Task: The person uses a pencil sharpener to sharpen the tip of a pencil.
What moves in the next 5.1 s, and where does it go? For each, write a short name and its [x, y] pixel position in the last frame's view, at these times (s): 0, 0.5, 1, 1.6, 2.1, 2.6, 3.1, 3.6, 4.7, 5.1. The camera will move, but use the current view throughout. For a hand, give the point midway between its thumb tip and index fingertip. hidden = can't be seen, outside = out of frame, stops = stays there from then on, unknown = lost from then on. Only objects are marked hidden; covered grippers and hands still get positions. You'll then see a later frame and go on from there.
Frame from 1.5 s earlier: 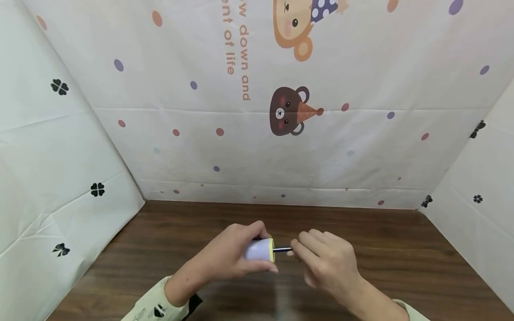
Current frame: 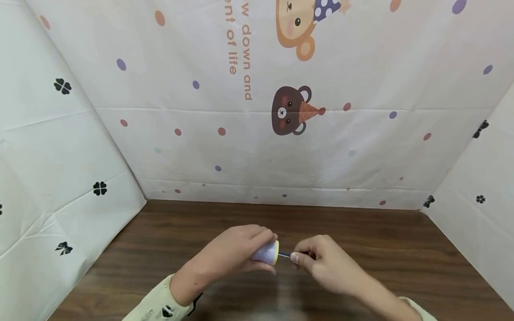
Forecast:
lavender pencil sharpener with yellow rim: [266, 252] [261, 247] [261, 252] [267, 254] [261, 247] [262, 250] [270, 249] [262, 243] [266, 241] [263, 249]
dark blue pencil with white eraser: [288, 256] [289, 246] [288, 252] [291, 257] [291, 245] [289, 249] [289, 254] [290, 242] [290, 240] [289, 246]
left hand: [276, 262] [276, 257] [275, 262] [277, 264] [274, 257] [277, 262] [277, 257] [274, 249] [278, 248] [273, 254]
right hand: [293, 268] [293, 247] [294, 250] [296, 269] [300, 239] [296, 255] [295, 264] [301, 235] [293, 247] [296, 242]

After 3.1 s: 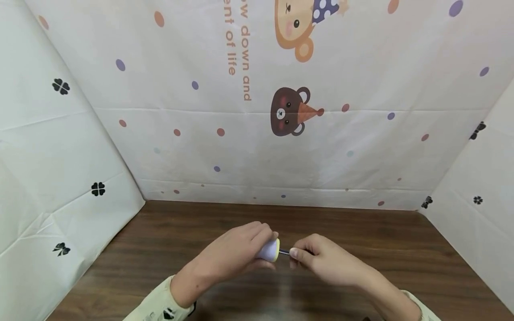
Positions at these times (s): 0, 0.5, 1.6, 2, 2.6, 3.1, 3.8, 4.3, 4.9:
lavender pencil sharpener with yellow rim: [268, 250] [260, 243] [265, 241] [262, 249] [264, 246] [268, 248] [257, 255] [265, 248] [257, 243]
dark blue pencil with white eraser: [288, 254] [288, 242] [288, 240] [287, 246] [284, 247] [288, 250] [283, 249] [285, 251] [282, 242]
right hand: [293, 264] [300, 236] [292, 248] [295, 242] [289, 258] [292, 260] [294, 240] [290, 259] [291, 236]

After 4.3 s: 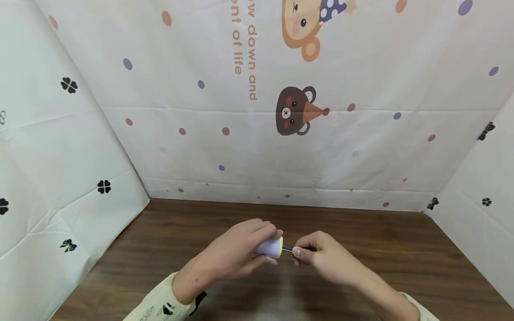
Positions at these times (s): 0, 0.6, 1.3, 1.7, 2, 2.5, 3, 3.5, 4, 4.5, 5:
lavender pencil sharpener with yellow rim: [270, 247] [262, 242] [271, 242] [262, 239] [263, 240] [268, 244] [260, 248] [271, 247] [267, 239] [264, 244] [271, 246]
dark blue pencil with white eraser: [290, 251] [287, 242] [295, 243] [291, 237] [290, 240] [288, 244] [288, 249] [289, 250] [291, 239] [289, 241] [289, 246]
left hand: [279, 254] [276, 249] [281, 248] [276, 243] [277, 247] [280, 250] [273, 254] [284, 256] [281, 248] [277, 250] [283, 252]
right hand: [295, 259] [296, 236] [298, 250] [301, 234] [296, 242] [293, 254] [300, 246] [296, 260] [294, 244] [298, 239] [294, 254]

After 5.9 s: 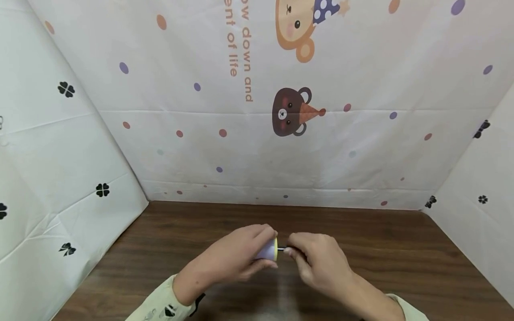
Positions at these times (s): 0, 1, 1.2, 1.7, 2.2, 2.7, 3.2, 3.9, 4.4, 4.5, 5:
lavender pencil sharpener with yellow rim: [267, 250] [263, 241] [257, 241] [260, 242] [263, 242] [259, 246] [262, 246] [259, 245] [262, 250] [267, 251] [266, 247]
dark blue pencil with white eraser: [284, 250] [290, 236] [288, 237] [288, 240] [287, 241] [288, 243] [283, 247] [286, 242] [285, 248] [282, 251] [287, 246]
left hand: [278, 259] [275, 248] [271, 247] [276, 251] [276, 248] [274, 251] [274, 254] [273, 251] [276, 259] [277, 260] [279, 254]
right hand: [289, 257] [293, 239] [294, 234] [295, 245] [291, 248] [297, 240] [290, 257] [296, 238] [291, 255] [292, 261] [291, 253]

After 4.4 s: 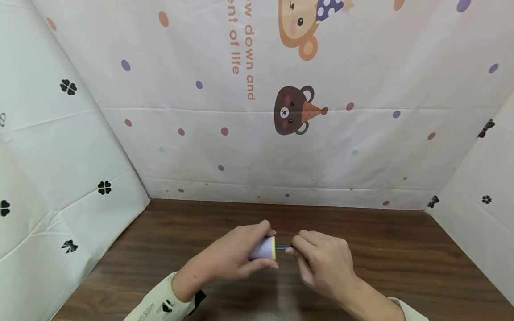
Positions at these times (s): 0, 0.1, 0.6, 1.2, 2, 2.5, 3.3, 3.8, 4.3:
right hand: [293, 254] [293, 260] [292, 252] [296, 245] [290, 248] [295, 243] [291, 267] [294, 236] [296, 241]

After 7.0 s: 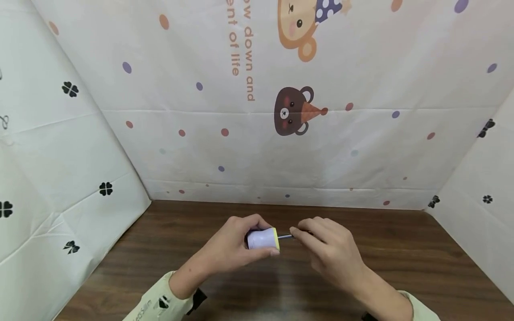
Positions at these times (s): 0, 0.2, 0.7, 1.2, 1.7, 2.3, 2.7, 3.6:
lavender pencil sharpener with yellow rim: [263, 240] [262, 241] [264, 245] [267, 243] [262, 244] [275, 248] [266, 235] [267, 241]
dark blue pencil with white eraser: [288, 236] [288, 240] [284, 250] [290, 244] [289, 242] [290, 248] [288, 231] [285, 243]
right hand: [296, 234] [298, 236] [289, 259] [297, 252] [295, 240] [303, 258] [291, 237] [292, 252]

